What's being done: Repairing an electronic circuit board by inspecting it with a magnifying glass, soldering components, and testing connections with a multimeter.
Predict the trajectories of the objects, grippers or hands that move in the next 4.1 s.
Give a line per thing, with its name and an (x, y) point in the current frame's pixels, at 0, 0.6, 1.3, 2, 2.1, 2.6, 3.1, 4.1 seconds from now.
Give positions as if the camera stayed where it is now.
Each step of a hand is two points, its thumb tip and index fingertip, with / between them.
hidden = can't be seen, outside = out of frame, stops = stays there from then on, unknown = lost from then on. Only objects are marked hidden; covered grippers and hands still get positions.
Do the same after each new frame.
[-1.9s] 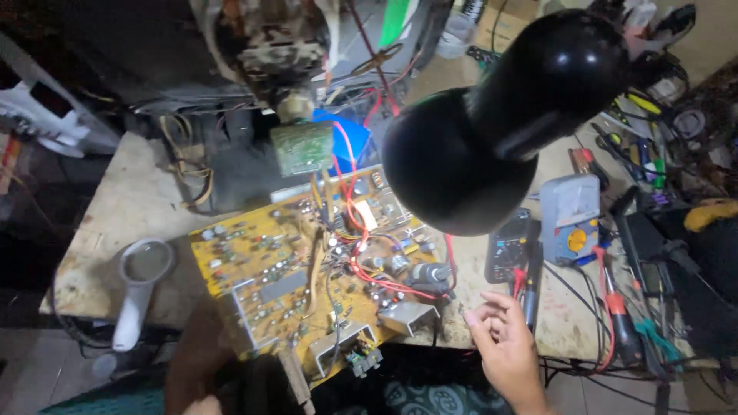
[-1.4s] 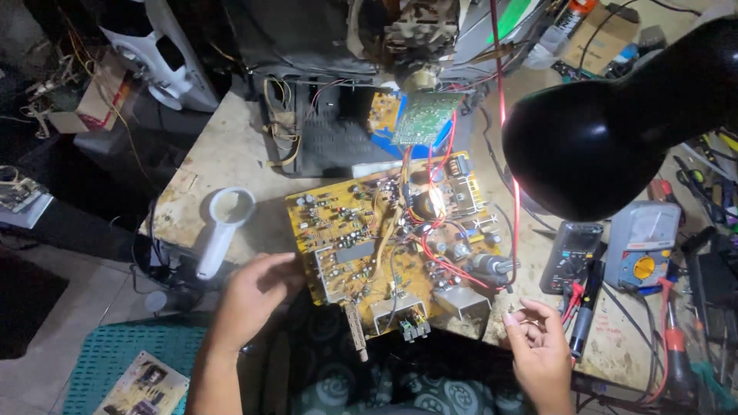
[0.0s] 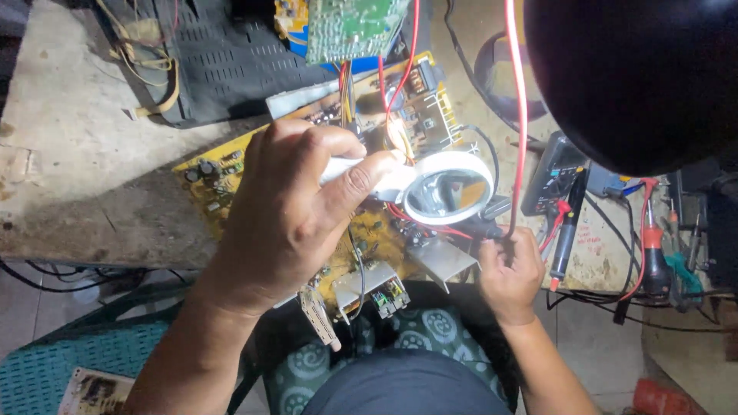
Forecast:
white magnifying glass: (415, 184) (411, 175) (412, 176) (420, 173) (420, 172) (422, 168) (416, 166) (51, 209)
left hand: (372, 177)/(388, 148) (354, 155)/(378, 143) (362, 161)/(384, 147) (373, 163)/(393, 146) (371, 161)/(393, 143) (386, 167)/(393, 140) (370, 162)/(388, 135) (139, 255)/(110, 246)
right hand: (495, 240)/(496, 232) (497, 244)/(495, 230) (493, 244)/(495, 230) (490, 239)/(490, 231) (488, 238)/(490, 234) (488, 238)/(489, 235) (488, 236)/(489, 239) (514, 167)/(490, 150)

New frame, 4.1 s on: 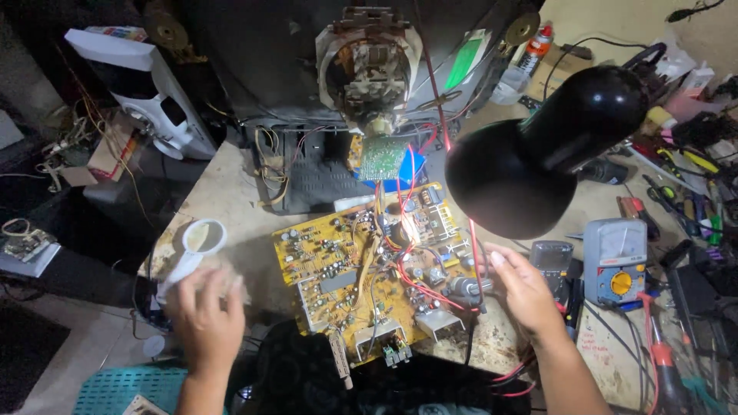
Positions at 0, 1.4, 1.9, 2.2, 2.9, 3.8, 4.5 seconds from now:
large yellow and green circuit board: (375, 274) (377, 275) (392, 333) (396, 343) (399, 293) (387, 281) (386, 282)
left hand: (238, 281)/(226, 270) (285, 285)/(290, 282) (268, 326)/(268, 312) (244, 351)/(261, 335) (307, 330)/(295, 337) (341, 168)/(348, 172) (352, 170)/(373, 165)
right hand: (496, 259)/(482, 247) (477, 242)/(474, 238) (507, 300)/(503, 280) (514, 326)/(511, 327) (496, 276)/(508, 291) (485, 295)/(484, 282) (487, 300)/(484, 284)

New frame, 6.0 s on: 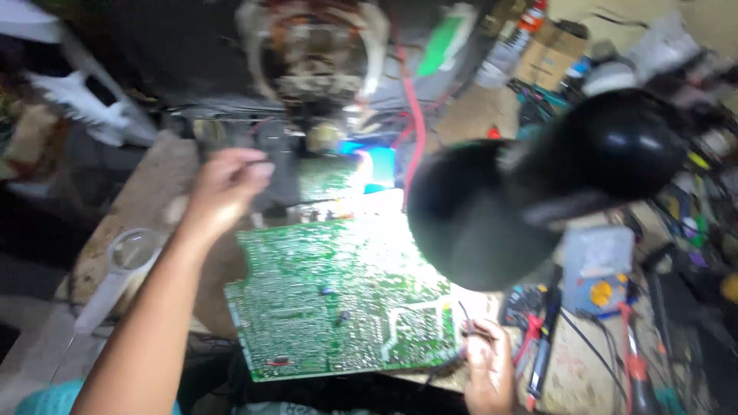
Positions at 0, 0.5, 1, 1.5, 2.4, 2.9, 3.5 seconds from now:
large yellow and green circuit board: (346, 297) (354, 310) stops
red and grey test probe with red lead: hidden hidden hidden hidden (535, 364) (533, 379) (564, 390)
black and grey test probe with black lead: hidden hidden hidden hidden (523, 361) (524, 381) (556, 390)
left hand: (263, 178)/(261, 160) (244, 377)/(221, 376) (266, 365)/(235, 355) (270, 361)/(250, 348) outside outside/(486, 412) outside/(486, 414)
right hand: (474, 343)/(478, 321) (533, 326)/(536, 313) (546, 313)/(528, 304) (537, 312)/(536, 302) (516, 387)/(532, 389) outside outside/(568, 408)

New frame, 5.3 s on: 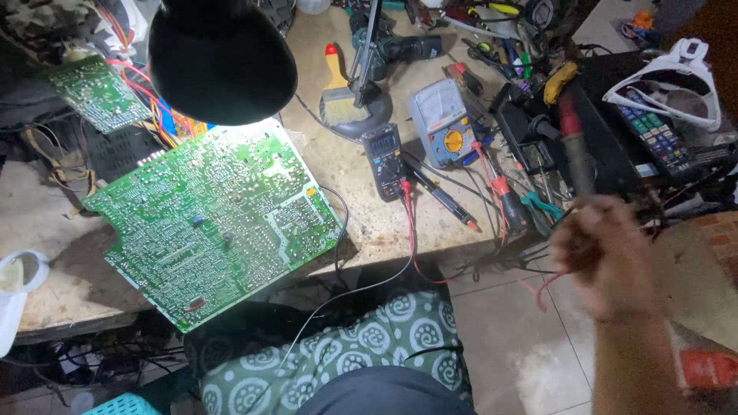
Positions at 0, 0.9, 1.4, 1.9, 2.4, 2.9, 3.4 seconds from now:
red and grey test probe with red lead: (575, 150) (347, 236) (380, 208) (443, 155) (566, 50) (487, 128) (460, 190)
black and grey test probe with black lead: hidden (408, 225) (423, 205) (453, 165) (524, 71) (375, 195) (244, 246)
left hand: (7, 380)/(81, 380) (376, 255)/(397, 230) unknown
right hand: (589, 214)/(579, 211) (433, 277)/(416, 255) unknown

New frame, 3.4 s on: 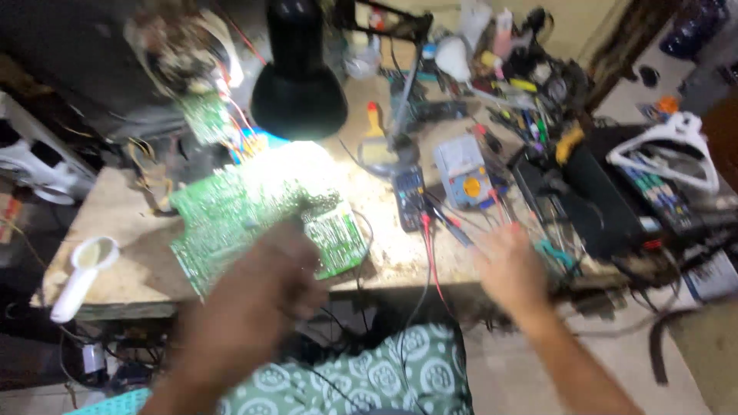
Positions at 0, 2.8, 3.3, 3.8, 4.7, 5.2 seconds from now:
right hand: (473, 254)/(472, 250) (310, 81)/(305, 81) (395, 136)/(390, 122) unknown

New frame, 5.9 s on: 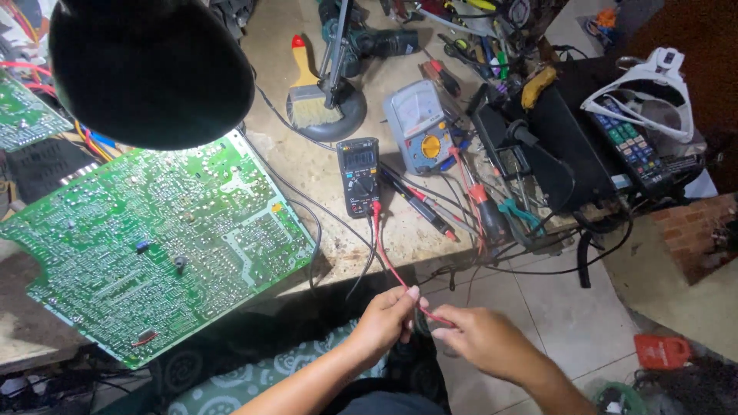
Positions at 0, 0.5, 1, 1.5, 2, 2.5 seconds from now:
red and grey test probe with red lead: (436, 207) (496, 134) (437, 167) (393, 191) (400, 191) (408, 187)
left hand: (415, 289)/(424, 308) (396, 288)/(403, 307) (400, 293)/(405, 312) (305, 336)/(309, 337) (252, 352)/(254, 346) (241, 351)/(243, 343)
right hand: (441, 329)/(432, 313) (642, 6)/outside unknown

